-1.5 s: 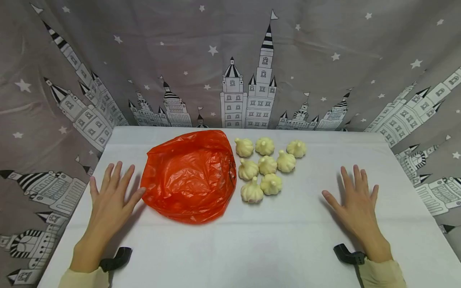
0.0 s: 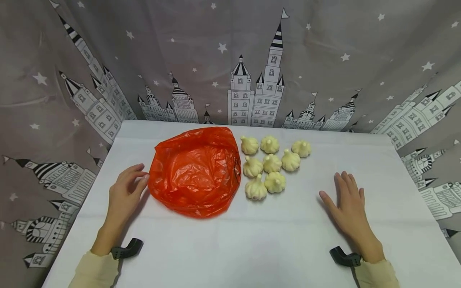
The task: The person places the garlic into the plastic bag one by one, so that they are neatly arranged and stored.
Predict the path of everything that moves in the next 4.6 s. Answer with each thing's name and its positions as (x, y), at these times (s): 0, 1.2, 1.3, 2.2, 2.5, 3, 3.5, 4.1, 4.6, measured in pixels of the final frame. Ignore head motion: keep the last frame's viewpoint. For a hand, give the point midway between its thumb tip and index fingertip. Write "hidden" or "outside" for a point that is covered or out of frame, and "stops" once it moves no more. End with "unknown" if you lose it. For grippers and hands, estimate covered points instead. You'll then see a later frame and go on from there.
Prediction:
garlic bulb: (275, 182) (275, 182) (275, 182) (276, 181) (277, 182) (281, 183) (284, 182) (281, 175) (268, 165)
left hand: (141, 175) (147, 182) stops
right hand: (319, 184) (287, 190) (283, 190) (267, 180) (268, 181) (272, 181) (276, 179) (272, 173) (259, 164)

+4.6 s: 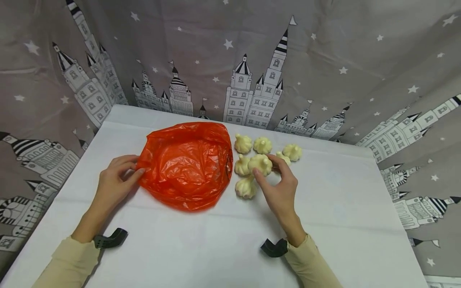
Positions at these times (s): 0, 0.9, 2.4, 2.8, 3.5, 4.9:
garlic bulb: (260, 165) (219, 157) (189, 137) (187, 132) (180, 127) (173, 139)
left hand: (136, 171) (136, 171) (138, 171) (140, 171) (141, 161) (141, 160)
right hand: (252, 163) (210, 155) (181, 134) (178, 130) (171, 123) (174, 133)

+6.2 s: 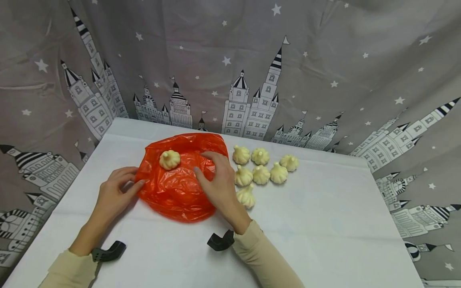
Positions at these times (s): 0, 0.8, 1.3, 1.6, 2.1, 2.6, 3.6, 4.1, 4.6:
right hand: (191, 161) (221, 164) (242, 168) (248, 172) (249, 182) (240, 190) (235, 194) (237, 192) (240, 191)

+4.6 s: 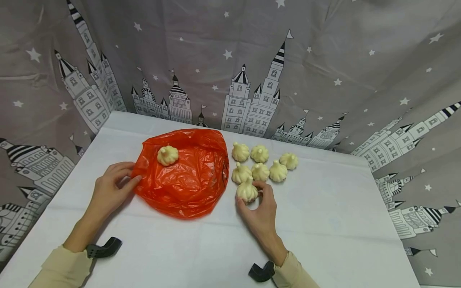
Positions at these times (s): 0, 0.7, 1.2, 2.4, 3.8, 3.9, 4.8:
garlic bulb: (247, 191) (249, 190) (250, 190) (239, 183) (190, 166) (186, 165) (165, 169)
right hand: (237, 189) (238, 189) (240, 189) (229, 183) (180, 167) (177, 166) (155, 171)

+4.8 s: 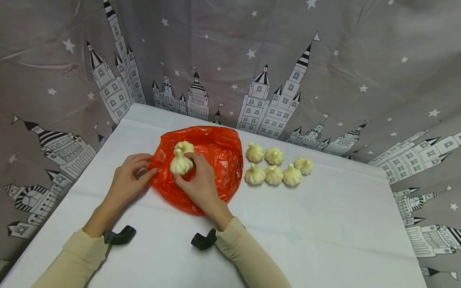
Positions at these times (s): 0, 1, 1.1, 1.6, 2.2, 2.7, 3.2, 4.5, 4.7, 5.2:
right hand: (171, 164) (170, 168) (170, 167) (173, 168) (192, 169) (210, 169) (233, 172) (286, 176) stops

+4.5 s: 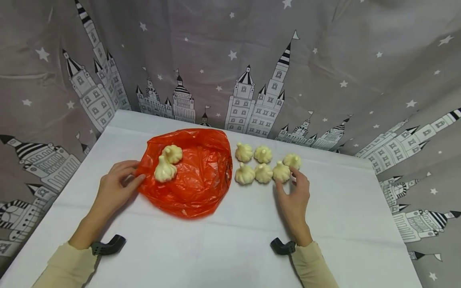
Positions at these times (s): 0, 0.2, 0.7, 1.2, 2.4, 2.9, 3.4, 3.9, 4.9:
garlic bulb: (282, 172) (282, 172) (282, 172) (283, 173) (287, 171) (283, 168) (275, 166) (266, 167) (221, 168)
right hand: (275, 174) (275, 174) (274, 173) (275, 174) (280, 173) (275, 170) (268, 168) (258, 169) (214, 169)

